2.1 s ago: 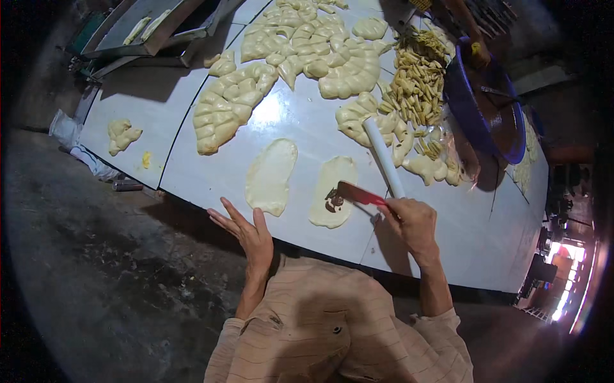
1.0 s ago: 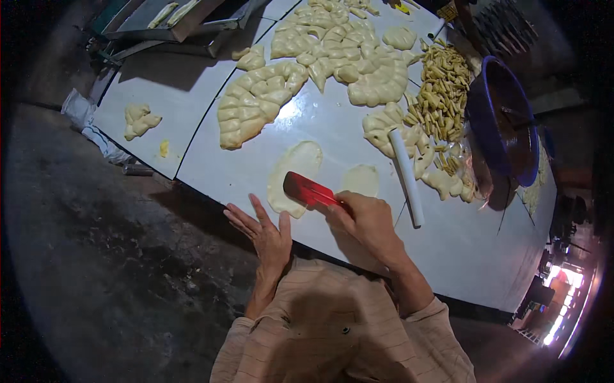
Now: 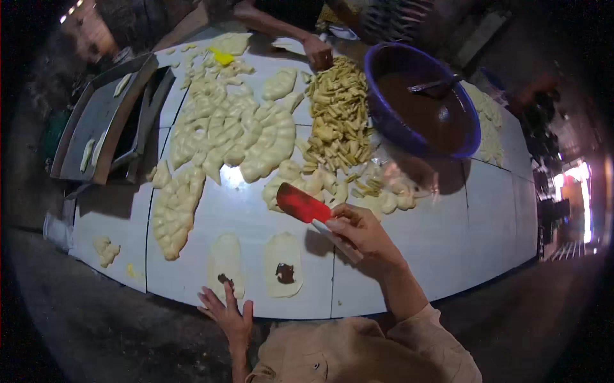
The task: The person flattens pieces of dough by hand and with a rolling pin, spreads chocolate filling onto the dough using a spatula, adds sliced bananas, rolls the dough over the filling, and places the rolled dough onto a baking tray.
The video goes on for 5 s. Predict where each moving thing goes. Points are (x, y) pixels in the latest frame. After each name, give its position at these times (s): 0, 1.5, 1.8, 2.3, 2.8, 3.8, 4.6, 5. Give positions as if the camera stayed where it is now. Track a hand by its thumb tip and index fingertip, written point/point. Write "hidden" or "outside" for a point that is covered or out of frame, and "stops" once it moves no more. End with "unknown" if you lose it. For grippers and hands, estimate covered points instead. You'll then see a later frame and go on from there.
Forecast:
red spatula: (307, 207) (432, 132) (382, 175) (254, 254) (257, 260) (439, 157) (414, 180) (420, 195)
left hand: (250, 298)/(227, 281) (241, 297)/(223, 281) (253, 290)/(227, 274) (261, 291)/(230, 274) (263, 291)/(236, 267) unknown
right hand: (334, 217)/(332, 219) (442, 137)/(441, 142) (390, 181)/(391, 180) (269, 258)/(271, 248) (270, 267)/(276, 258) (448, 181)/(451, 172) (406, 175)/(413, 166) (368, 136)/(372, 138)

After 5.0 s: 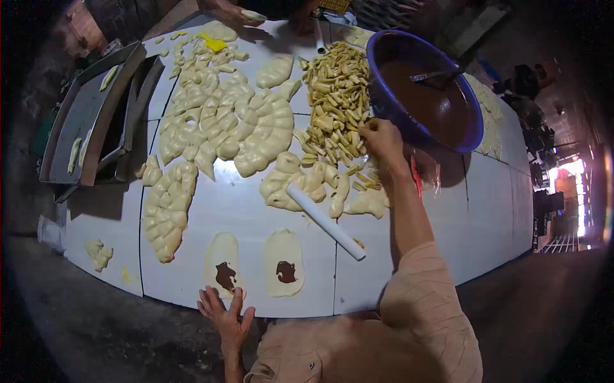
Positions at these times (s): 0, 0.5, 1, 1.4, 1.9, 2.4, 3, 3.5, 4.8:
flattened oval dough piece: (284, 262) (284, 262) (284, 262) (285, 262) (284, 258) (285, 261) (287, 255) (284, 251) (287, 242)
banana slice: hidden (367, 186) (284, 275) (287, 272) hidden hidden hidden hidden hidden
left hand: (252, 306)/(238, 289) (253, 303)/(244, 289) (277, 295)/(278, 285) (280, 291)/(278, 285) (272, 270)/(273, 260) (280, 277)/(275, 268) (271, 273)/(274, 263) (272, 264)/(276, 255) (270, 265)/(278, 243)
right hand: (363, 126)/(367, 129) (365, 187)/(362, 184) (294, 279)/(292, 267) (301, 291)/(298, 278) (307, 269)/(303, 261) (295, 277)/(298, 267) (300, 269)/(302, 260) (300, 260)/(300, 253) (299, 262)/(303, 244)

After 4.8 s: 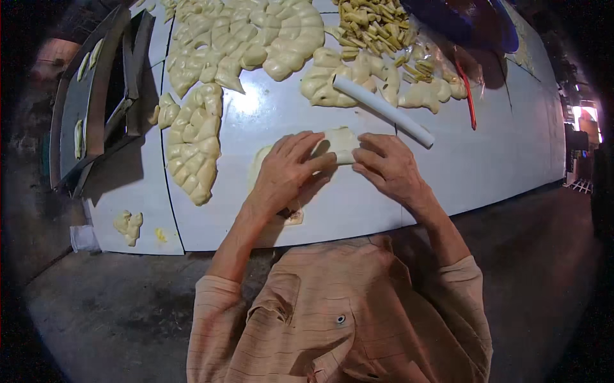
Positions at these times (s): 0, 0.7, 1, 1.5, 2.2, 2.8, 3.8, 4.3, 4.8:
flattened oval dough piece: (340, 147) (334, 139) (333, 136) (335, 130) (358, 175) stops
left hand: (323, 179)/(329, 151) (313, 157)/(325, 140) (313, 147)/(321, 130) (322, 140)/(323, 123) (342, 188)/(347, 170) (291, 205)/(283, 182) (232, 226)/(227, 215) stops
right hand: (356, 169)/(358, 148) (351, 157)/(347, 138) (350, 147)/(345, 126) (348, 139)/(345, 121) (374, 181)/(368, 163) (406, 72)/(408, 67) (425, 84)/(425, 77) (417, 79)/(420, 77) (410, 62)/(415, 61)

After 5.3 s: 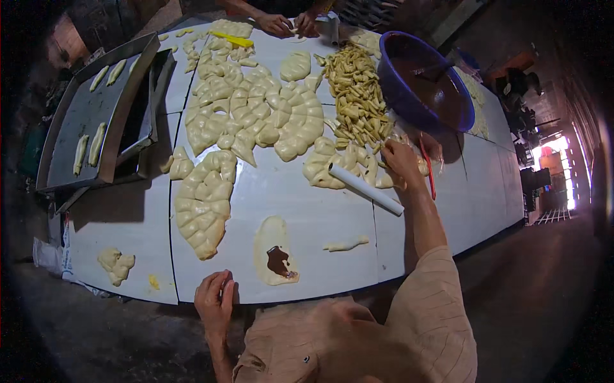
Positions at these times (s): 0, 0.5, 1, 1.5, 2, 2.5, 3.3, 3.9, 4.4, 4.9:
banana slice: hidden (399, 162) (315, 231) (275, 261) (281, 265) hidden hidden hidden hidden hidden
left hand: (230, 281)/(226, 272) (228, 279)/(223, 269) (263, 284)/(258, 271) (271, 285)/(269, 276) (272, 283)/(269, 277) (247, 259)/(248, 252) (262, 259)/(257, 250) (262, 259)/(262, 245) (278, 250)/(267, 215) (280, 257)/(263, 210)
right hand: (383, 146)/(386, 148) (392, 149)/(393, 147) (320, 236)/(313, 219) (291, 269)/(280, 260) (300, 284)/(298, 274) (307, 252)/(303, 242) (294, 254)/(294, 246) (294, 250)/(293, 239) (284, 254)/(285, 216) (283, 254)/(284, 209)

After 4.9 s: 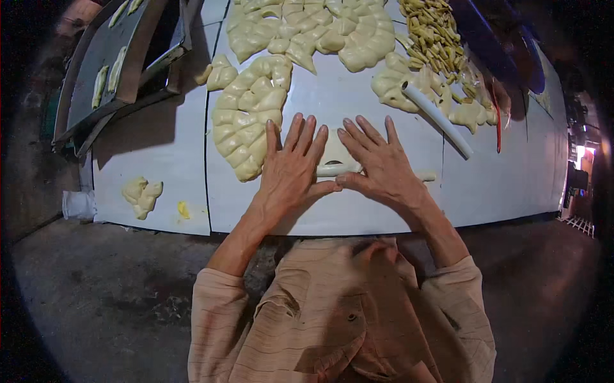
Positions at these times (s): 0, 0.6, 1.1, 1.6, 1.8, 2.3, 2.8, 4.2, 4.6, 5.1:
flattened oval dough piece: (422, 176) (422, 176) (422, 176) (422, 176) (422, 176) (422, 176) (422, 176) (163, 102) (77, 94) (94, 88)
flattened oval dough piece: (335, 163) (332, 155) (335, 146) (329, 141) (333, 140) (332, 129) (379, 139) (173, 89) (80, 92) (95, 87)
left hand: (335, 184)/(321, 127) (319, 172)/(319, 158) (317, 162)/(317, 145) (315, 149)/(316, 132) (317, 153)/(321, 139) (316, 136)/(314, 119) (355, 148)/(358, 135) (172, 126)/(163, 110) (85, 104)/(83, 104) (99, 95)/(98, 98)
right hand: (340, 181)/(345, 129) (347, 168)/(349, 158) (352, 162)/(350, 143) (352, 150)/(347, 133) (350, 153)/(346, 136) (349, 136)/(348, 120) (398, 143)/(394, 135) (219, 65)/(202, 56) (98, 65)/(91, 67) (106, 69)/(101, 73)

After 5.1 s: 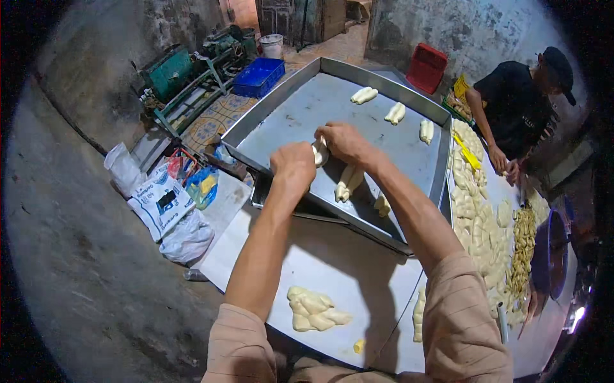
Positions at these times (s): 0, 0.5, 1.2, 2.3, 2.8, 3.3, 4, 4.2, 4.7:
left hand: (312, 161)/(302, 157) (331, 158)/(314, 145) (326, 154)/(317, 146) (305, 344)/(295, 329) (364, 341)/(361, 326) (328, 338)/(322, 323) (301, 319)/(295, 307) (297, 293)/(292, 279) (299, 299)/(293, 281)
right hand: (331, 140)/(319, 135) (334, 136)/(334, 129) (330, 137)/(328, 126) (451, 357)/(460, 348) (440, 374)/(461, 357) (404, 371)/(417, 348) (355, 319)/(357, 308) (327, 297)/(329, 282) (338, 319)/(343, 302)

